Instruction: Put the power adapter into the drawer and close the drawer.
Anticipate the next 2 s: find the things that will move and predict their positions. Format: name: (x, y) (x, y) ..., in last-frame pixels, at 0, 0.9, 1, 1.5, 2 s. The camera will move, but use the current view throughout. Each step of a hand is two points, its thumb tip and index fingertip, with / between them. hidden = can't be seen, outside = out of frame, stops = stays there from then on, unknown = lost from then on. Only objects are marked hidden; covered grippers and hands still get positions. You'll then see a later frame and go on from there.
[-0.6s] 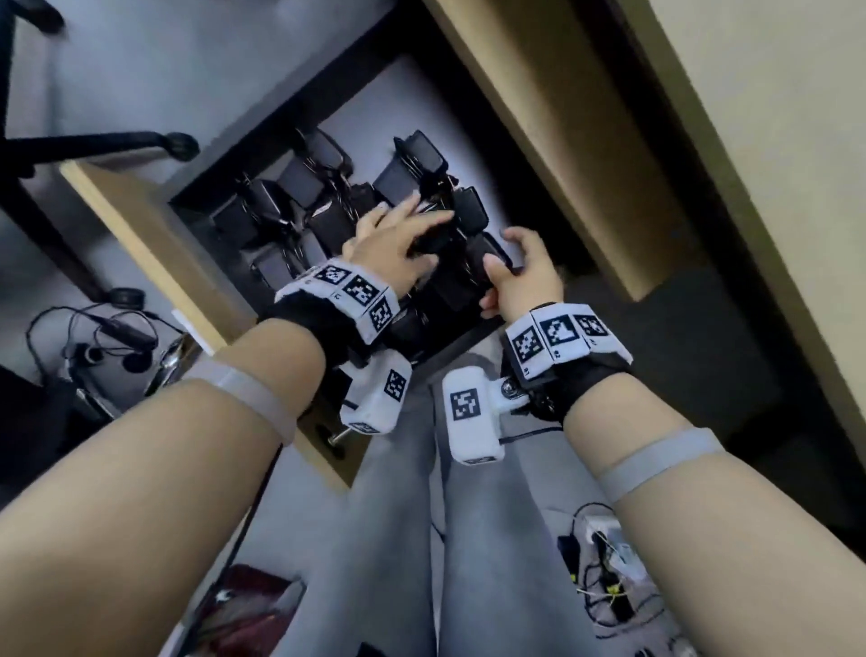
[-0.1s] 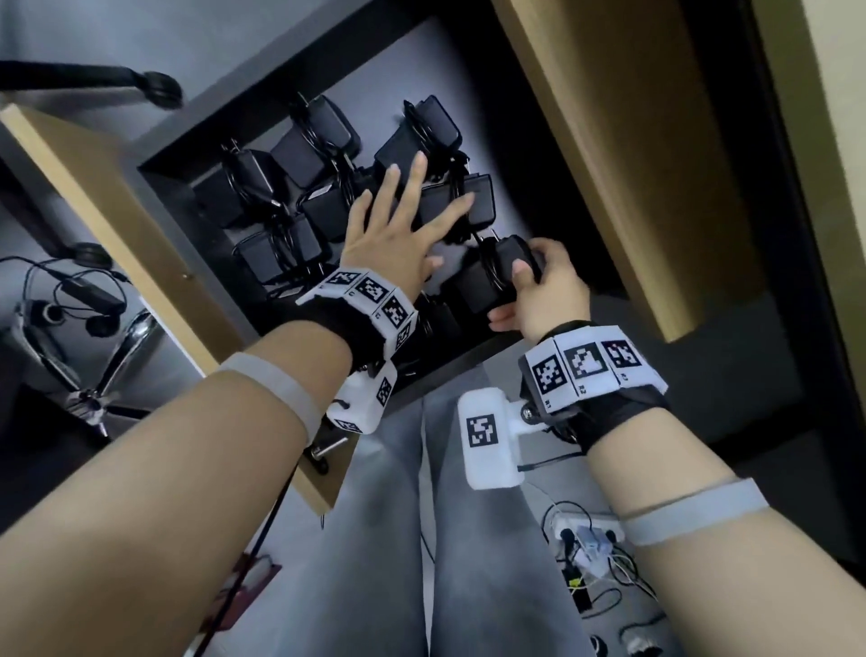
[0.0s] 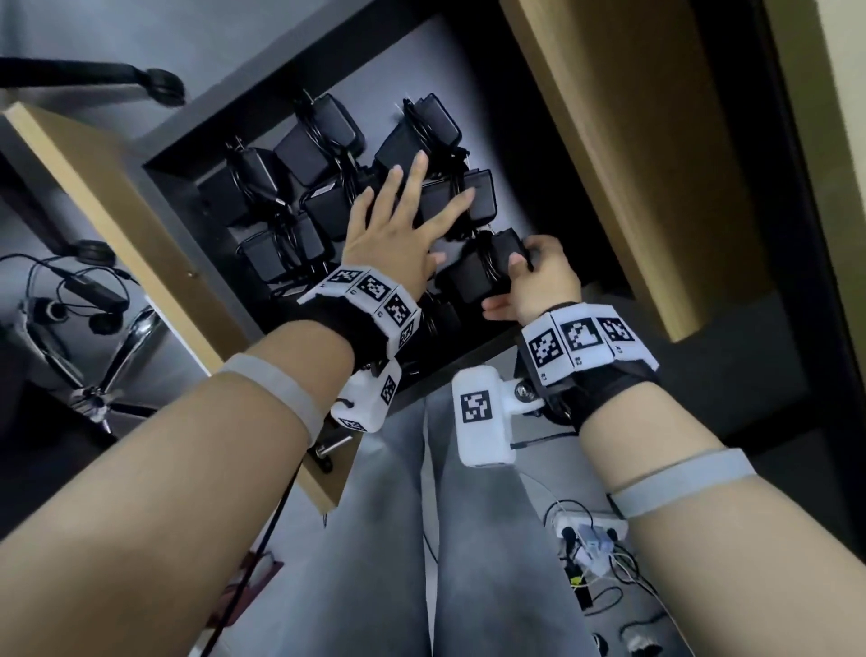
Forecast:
black power adapter with wrapped cord: (487, 267) (439, 338) (439, 338) (439, 338) hidden
drawer with wooden front: (338, 224) (357, 231) (361, 224) (425, 167) (479, 90)
left hand: (439, 248)/(468, 181) (217, 278)/(161, 265) (218, 284)/(162, 256) (343, 225)/(362, 164) (493, 155)/(522, 74)
right hand: (516, 253)/(517, 238) (339, 324)/(313, 330) (322, 344)/(290, 362) (391, 303)/(381, 303) (515, 242)/(511, 221)

